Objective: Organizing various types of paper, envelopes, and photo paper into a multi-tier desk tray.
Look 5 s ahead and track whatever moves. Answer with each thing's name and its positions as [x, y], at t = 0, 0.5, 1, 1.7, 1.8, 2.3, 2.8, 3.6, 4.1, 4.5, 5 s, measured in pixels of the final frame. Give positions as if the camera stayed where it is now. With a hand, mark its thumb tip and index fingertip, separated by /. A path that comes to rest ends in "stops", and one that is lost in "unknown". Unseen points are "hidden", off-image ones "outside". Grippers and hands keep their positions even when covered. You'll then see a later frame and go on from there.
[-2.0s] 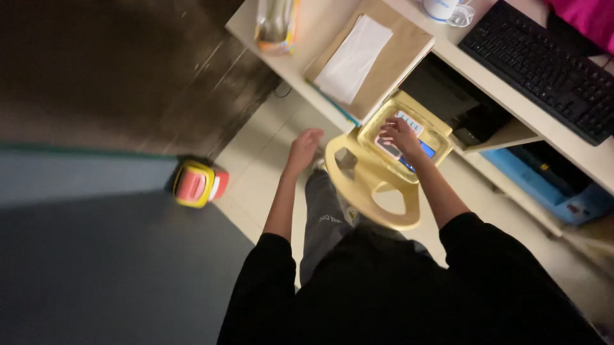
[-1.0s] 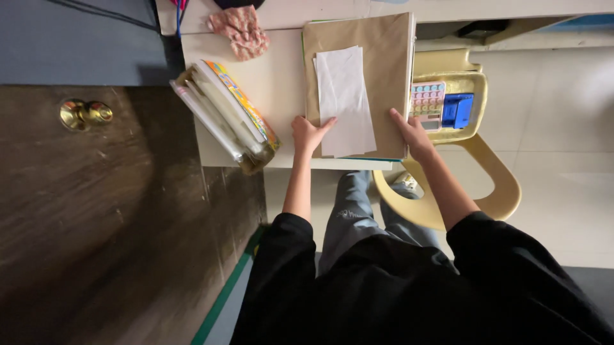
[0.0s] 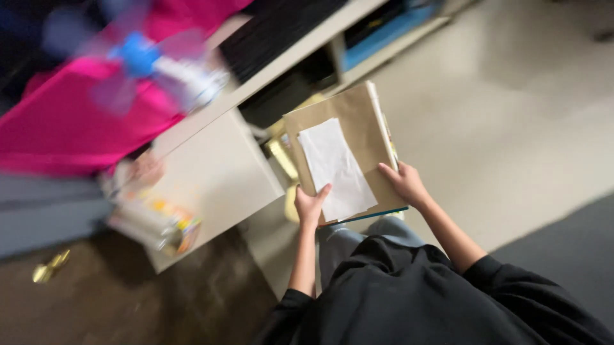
stack of brown and white envelopes: [343, 155] [512, 163] [605, 155] outside outside outside outside outside outside outside outside
left hand: [331, 185]/[312, 184] [461, 179]/[434, 168] [548, 163]/[521, 150] [601, 109]/[567, 103] [599, 98]/[566, 93] outside outside outside outside outside outside
right hand: [382, 166]/[387, 169] [524, 195]/[512, 204] [602, 192]/[581, 196] outside outside outside outside outside outside outside outside

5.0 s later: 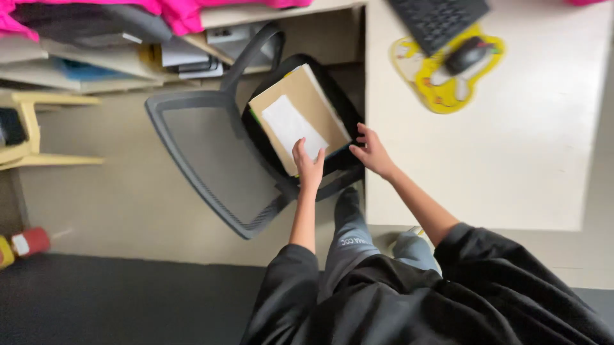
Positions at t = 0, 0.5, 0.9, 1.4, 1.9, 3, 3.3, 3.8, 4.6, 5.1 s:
black mesh multi-tier desk tray with white paper: hidden [583, 19] [583, 19] [583, 19] [583, 19] [594, 1] outside outside outside outside
left hand: [323, 149]/[303, 137] [444, 214]/[437, 192] [519, 243]/[518, 221] outside outside [554, 3]/[545, 12] outside [594, 22]/[586, 25] outside [568, 167]/[562, 165]
right hand: [351, 148]/[360, 124] [479, 229]/[497, 205] [567, 278]/[588, 259] outside outside outside outside outside outside outside

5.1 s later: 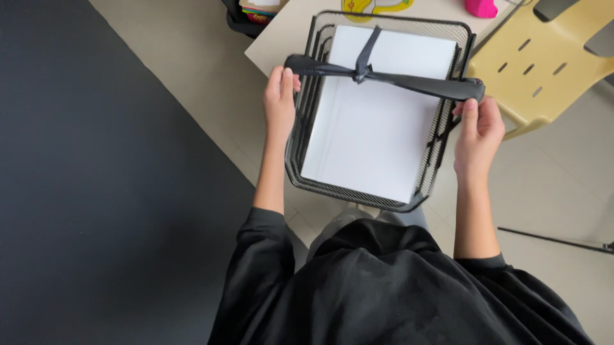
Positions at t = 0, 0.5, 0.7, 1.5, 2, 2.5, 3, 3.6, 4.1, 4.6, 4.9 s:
stack of brown and white envelopes: [263, 4] [263, 4] [263, 4] [263, 4] [263, 4] [263, 4] [263, 4] outside outside stops
black mesh multi-tier desk tray with white paper: [376, 111] [370, 96] [371, 90] [406, 107] [399, 93] stops
left hand: [288, 71]/[295, 77] [294, 41]/[298, 50] [298, 30]/[302, 35] [356, 28]/[361, 21] [306, 67]/[312, 54] [261, 101]/[266, 93] [286, 57]/[287, 51] [315, 35]/[296, 24] [311, 34]/[294, 23] [311, 33]/[294, 24] [309, 34]/[293, 29]
right hand: [471, 100]/[462, 108] [450, 97]/[442, 106] [447, 95]/[440, 105] [495, 127]/[500, 119] [377, 119]/[396, 97] [274, 126]/[275, 103] [299, 68]/[303, 54] [351, 58]/[365, 49] [349, 58]/[364, 51] [350, 58]/[364, 56] [345, 52]/[361, 51]

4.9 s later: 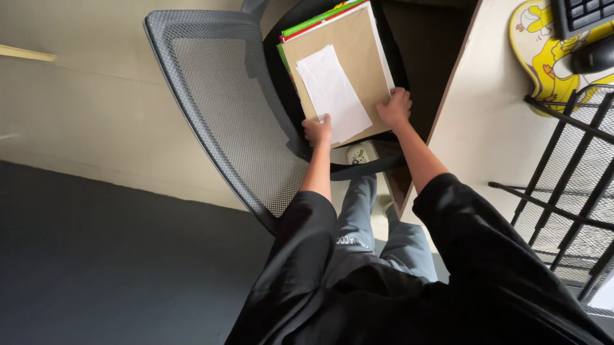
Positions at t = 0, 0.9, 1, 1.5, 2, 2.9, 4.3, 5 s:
stack of brown and white envelopes: [336, 77] [354, 91] [366, 100] [416, 192] [430, 244] [424, 252] [404, 258] [375, 275]
left hand: [329, 115]/[307, 121] [331, 126]/[318, 118] [338, 139]/[327, 127] [373, 209]/[361, 199] [381, 244]/[373, 236] [375, 253]/[363, 240] [363, 257]/[358, 253] [348, 262]/[337, 244]
right hand: [378, 104]/[393, 90] [389, 124]/[416, 109] [402, 139]/[432, 126] [441, 216]/[472, 209] [443, 229]/[483, 216] [396, 281]/[412, 264] [456, 271]/[476, 257] [450, 272]/[449, 265]

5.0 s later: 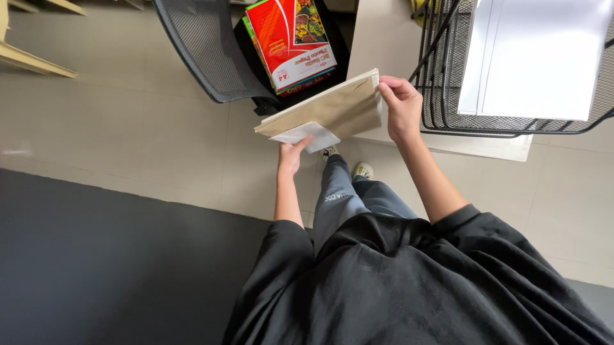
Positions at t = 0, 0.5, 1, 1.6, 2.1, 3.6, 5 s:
stack of brown and white envelopes: [324, 111] [324, 109] [338, 99] [349, 95] [350, 87] [326, 88] [453, 232]
left hand: [311, 139]/[302, 126] [308, 139]/[300, 127] [314, 128]/[303, 114] [321, 117]/[313, 107] [322, 109]/[312, 99] [307, 119]/[296, 110] [417, 239]/[418, 226]
right hand: [381, 85]/[381, 81] [384, 92]/[384, 93] [369, 113]/[392, 82] [378, 98]/[387, 82] [375, 98]/[397, 84] [370, 109]/[375, 103] [494, 271]/[491, 264]

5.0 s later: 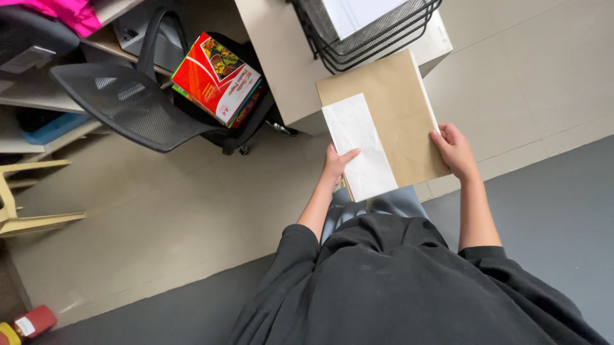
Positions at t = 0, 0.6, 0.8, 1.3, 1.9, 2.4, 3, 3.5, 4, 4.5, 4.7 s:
stack of brown and white envelopes: [382, 125] [433, 106] [420, 92] [400, 59] [388, 34] [393, 12] [381, 9] [376, 2] outside outside outside
left hand: [360, 151]/[356, 140] [412, 145]/[398, 130] [401, 127]/[390, 118] [370, 78]/[355, 63] [353, 42]/[339, 33] [361, 60]/[354, 50] [346, 45]/[340, 39] [336, 26]/[326, 27] [331, 34]/[322, 28] [329, 37]/[320, 28] [325, 31]/[317, 25]
right hand: [433, 131]/[431, 128] [491, 108]/[489, 106] [482, 91]/[480, 89] [458, 52]/[449, 45] [442, 33]/[436, 2] [440, 1]/outside [434, 4]/outside outside outside outside outside

